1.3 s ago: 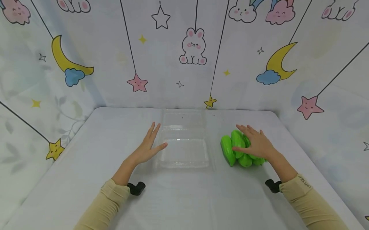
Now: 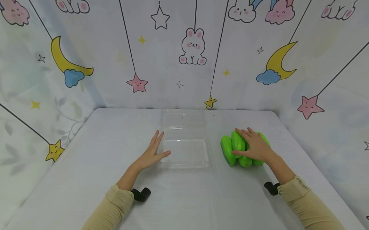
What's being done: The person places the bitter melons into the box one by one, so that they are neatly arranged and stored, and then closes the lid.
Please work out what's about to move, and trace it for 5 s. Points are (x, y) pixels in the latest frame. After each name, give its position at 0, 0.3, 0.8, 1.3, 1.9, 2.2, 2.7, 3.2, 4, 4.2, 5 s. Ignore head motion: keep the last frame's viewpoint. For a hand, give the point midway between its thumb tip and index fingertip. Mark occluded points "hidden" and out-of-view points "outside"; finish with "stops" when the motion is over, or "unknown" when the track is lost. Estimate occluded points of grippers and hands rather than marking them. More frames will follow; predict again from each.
green bitter melon: (238, 144) (238, 144) (238, 144) (238, 143) (239, 141) (238, 140) (233, 138) (229, 136) (215, 139) (212, 139) (199, 141)

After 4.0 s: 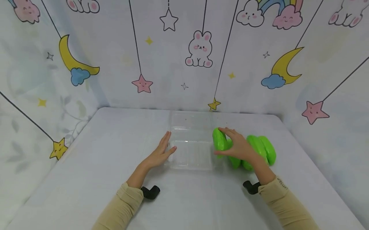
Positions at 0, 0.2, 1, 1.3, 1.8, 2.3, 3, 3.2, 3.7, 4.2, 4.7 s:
green bitter melon: (220, 141) (217, 141) (204, 143) (201, 144) (196, 146) (192, 148) (185, 151) (182, 151) (178, 150) (175, 150) (174, 150)
right hand: (218, 141) (215, 141) (202, 142) (199, 143) (194, 145) (189, 147) (181, 149) (180, 149) (174, 149) stops

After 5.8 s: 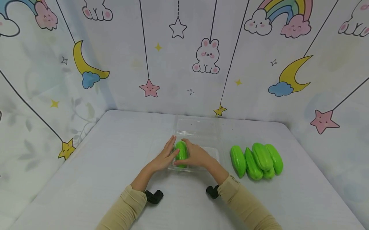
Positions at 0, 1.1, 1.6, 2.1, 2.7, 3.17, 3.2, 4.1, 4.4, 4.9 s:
right hand: (179, 151) (195, 148) (202, 147) (211, 146) (224, 144) (233, 145) (234, 145) (250, 145) (255, 146) (260, 150)

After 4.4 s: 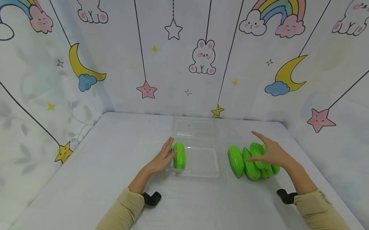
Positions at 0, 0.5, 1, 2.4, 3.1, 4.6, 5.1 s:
green bitter melon: (259, 156) (259, 156) (259, 156) (259, 156) (258, 153) (238, 151) (232, 151)
right hand: (252, 146) (257, 150) (257, 153) (258, 155) (257, 152) (236, 150) unknown

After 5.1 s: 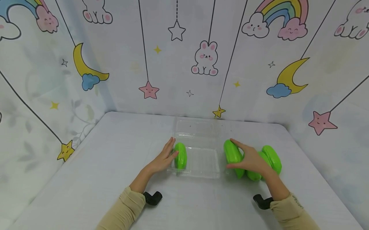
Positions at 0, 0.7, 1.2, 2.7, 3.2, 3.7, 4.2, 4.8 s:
green bitter melon: (233, 152) (225, 152) (220, 153) (205, 155) (200, 156) (196, 157) (192, 158) (191, 159)

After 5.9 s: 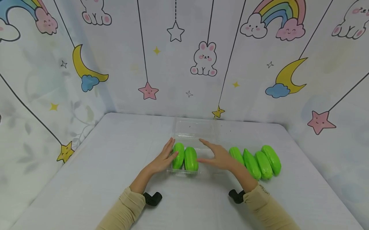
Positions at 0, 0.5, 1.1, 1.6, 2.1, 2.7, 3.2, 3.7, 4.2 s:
right hand: (199, 150) (209, 148) (226, 147) (239, 147) (249, 148) (259, 149) (265, 149) (268, 150) (270, 151)

